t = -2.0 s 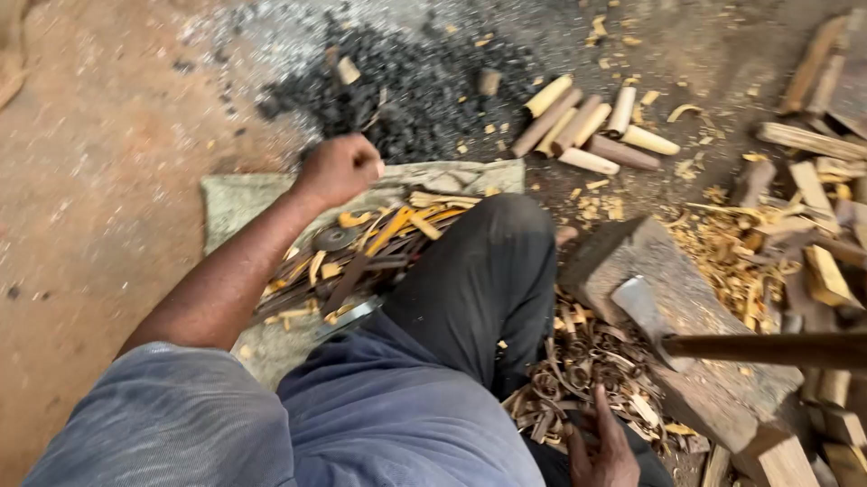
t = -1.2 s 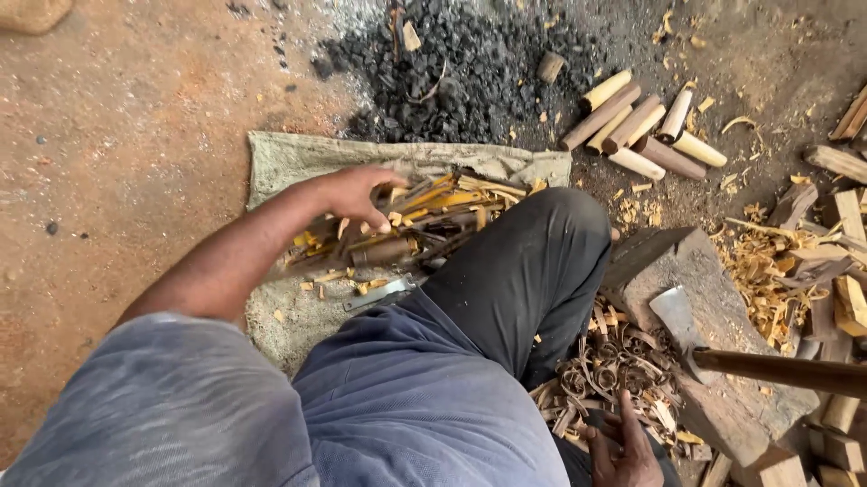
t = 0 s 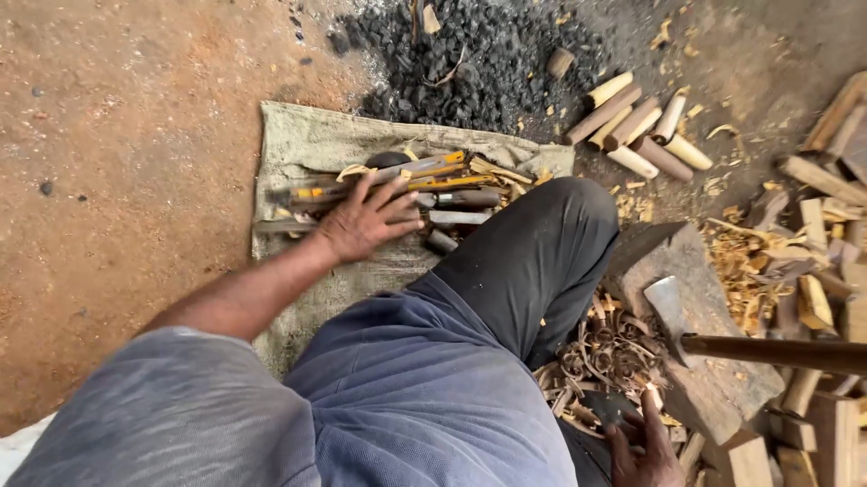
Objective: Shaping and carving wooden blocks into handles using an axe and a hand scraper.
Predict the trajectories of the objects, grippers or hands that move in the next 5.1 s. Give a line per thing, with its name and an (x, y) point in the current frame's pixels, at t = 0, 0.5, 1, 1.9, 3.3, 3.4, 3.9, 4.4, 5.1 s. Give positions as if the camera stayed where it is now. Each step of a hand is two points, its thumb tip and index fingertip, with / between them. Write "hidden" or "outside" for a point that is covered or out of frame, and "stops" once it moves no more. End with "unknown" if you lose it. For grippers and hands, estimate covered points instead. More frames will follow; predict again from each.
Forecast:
axe with long wooden handle: (752, 350) (752, 350) (752, 350) (752, 350) (832, 320) (799, 326) (588, 255) (597, 255) (575, 225)
metal file with red handle: hidden hidden hidden hidden (683, 479) (675, 472) (656, 457) (644, 451) (637, 436)
left hand: (387, 231)/(419, 218) (420, 206)/(413, 209) (418, 211)/(410, 198) (624, 212)/(634, 206) outside outside (514, 170)/(518, 169) (543, 192)/(532, 208) (572, 361)/(567, 336)
right hand: (612, 432)/(649, 396) (615, 466)/(668, 436) (592, 477)/(650, 436) outside outside outside outside/(664, 475) (624, 475)/(651, 466) (617, 457)/(645, 450)

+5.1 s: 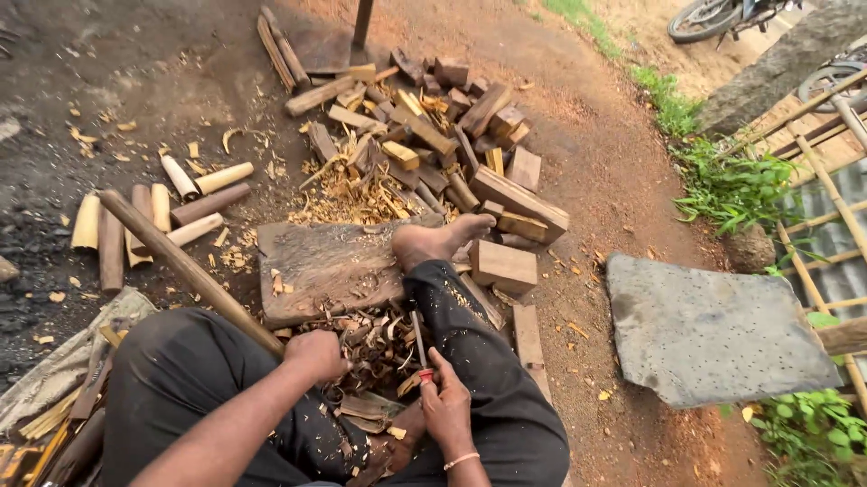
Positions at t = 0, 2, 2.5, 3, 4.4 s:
axe with long wooden handle: (224, 300) (102, 335) (96, 343) (117, 382) (117, 382)
metal file with red handle: (421, 352) hidden hidden hidden (335, 368)
left hand: (348, 368)/(329, 358) (334, 331)/(321, 318) (348, 342)/(324, 317) (366, 349)/(366, 343) (337, 356)/(331, 346)

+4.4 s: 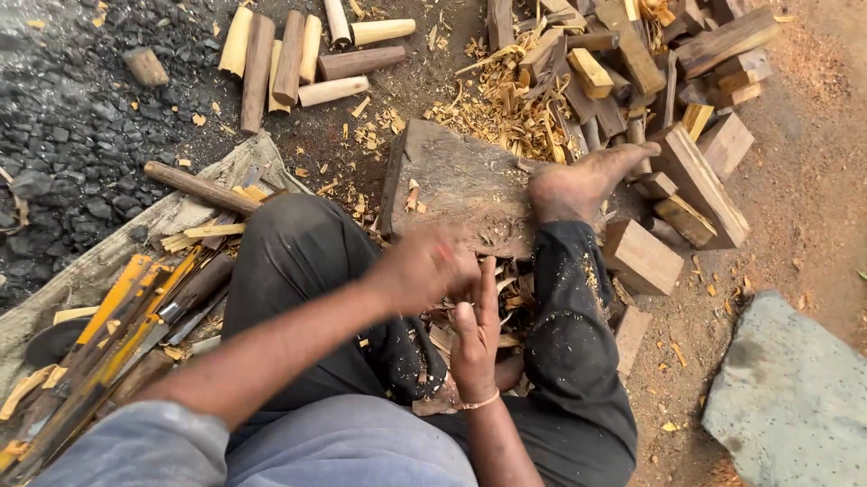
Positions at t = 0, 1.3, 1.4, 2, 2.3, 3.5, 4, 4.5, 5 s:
axe with long wooden handle: (230, 199) (230, 199) (230, 199) (230, 199) (230, 199) (186, 198) (152, 313) (166, 284) (184, 279)
metal file with red handle: (450, 260) (460, 301) (495, 297) (460, 271) (461, 275) (484, 243) (457, 241) (457, 237) (470, 254)
left hand: (459, 251)/(452, 234) (432, 242)/(453, 223) (419, 242)/(432, 218) (475, 233)/(469, 223) (470, 231)/(465, 225) (282, 218)/(275, 208) (254, 301)/(260, 270) (248, 294)/(254, 260) (269, 277)/(269, 262)
right hand: (462, 306)/(491, 257) (449, 326)/(461, 292) (472, 323)/(485, 289) (460, 287)/(467, 261) (458, 296)/(465, 273) (464, 272)/(487, 253) (445, 265)/(464, 242) (442, 265)/(462, 244) (457, 267)/(479, 249)

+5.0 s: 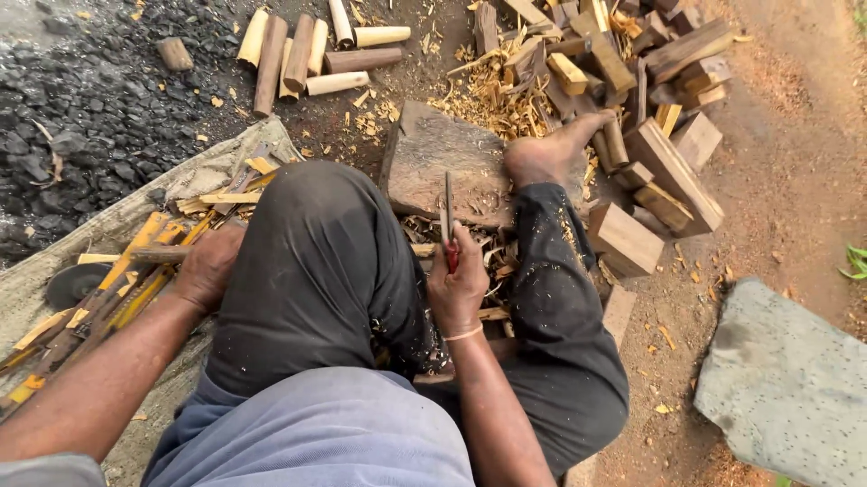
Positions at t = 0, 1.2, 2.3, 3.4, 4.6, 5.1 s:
axe with long wooden handle: (179, 254) (413, 249) stops
metal file with red handle: (450, 226) (474, 232) (453, 218) (455, 229) (456, 240) (453, 242)
left hand: (260, 258)/(261, 243) (477, 132)/(477, 124) (455, 181)/(447, 177) (451, 192)/(449, 189) (456, 190)/(449, 189) (460, 200)/(454, 198)
right hand: (438, 240)/(457, 219) (472, 250)/(481, 224) (465, 249)/(463, 227) (463, 247)/(460, 229) (461, 276)/(466, 253) (469, 272)/(463, 260)

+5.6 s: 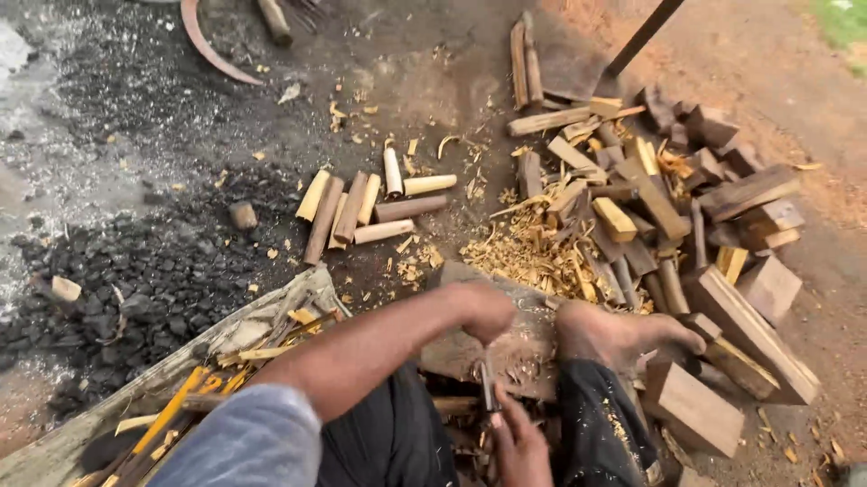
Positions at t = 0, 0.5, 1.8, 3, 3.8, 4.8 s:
left hand: (493, 344)/(476, 342) (481, 351)/(479, 343) (470, 333)/(467, 338) (467, 336)/(459, 336) (466, 340)/(463, 343) (469, 338)/(464, 341)
right hand: (494, 423)/(499, 397) (491, 424)/(496, 394) (482, 409)/(484, 381) (480, 412)/(482, 377) (478, 423)/(481, 384) (479, 425)/(483, 384)

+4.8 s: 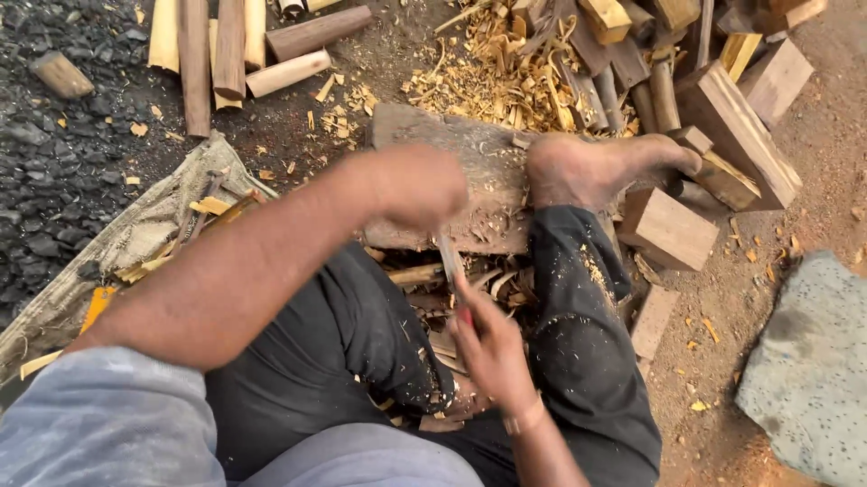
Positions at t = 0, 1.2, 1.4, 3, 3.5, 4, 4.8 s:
metal file with red handle: (454, 277) (456, 274) (459, 270) (458, 256) (461, 222) (463, 220) (456, 248)
left hand: (434, 215)/(429, 220) (432, 217)/(427, 223) (433, 222)/(429, 226) (447, 198)/(439, 204) (460, 185)/(441, 180) (452, 162)/(453, 162) (434, 187)/(430, 196)

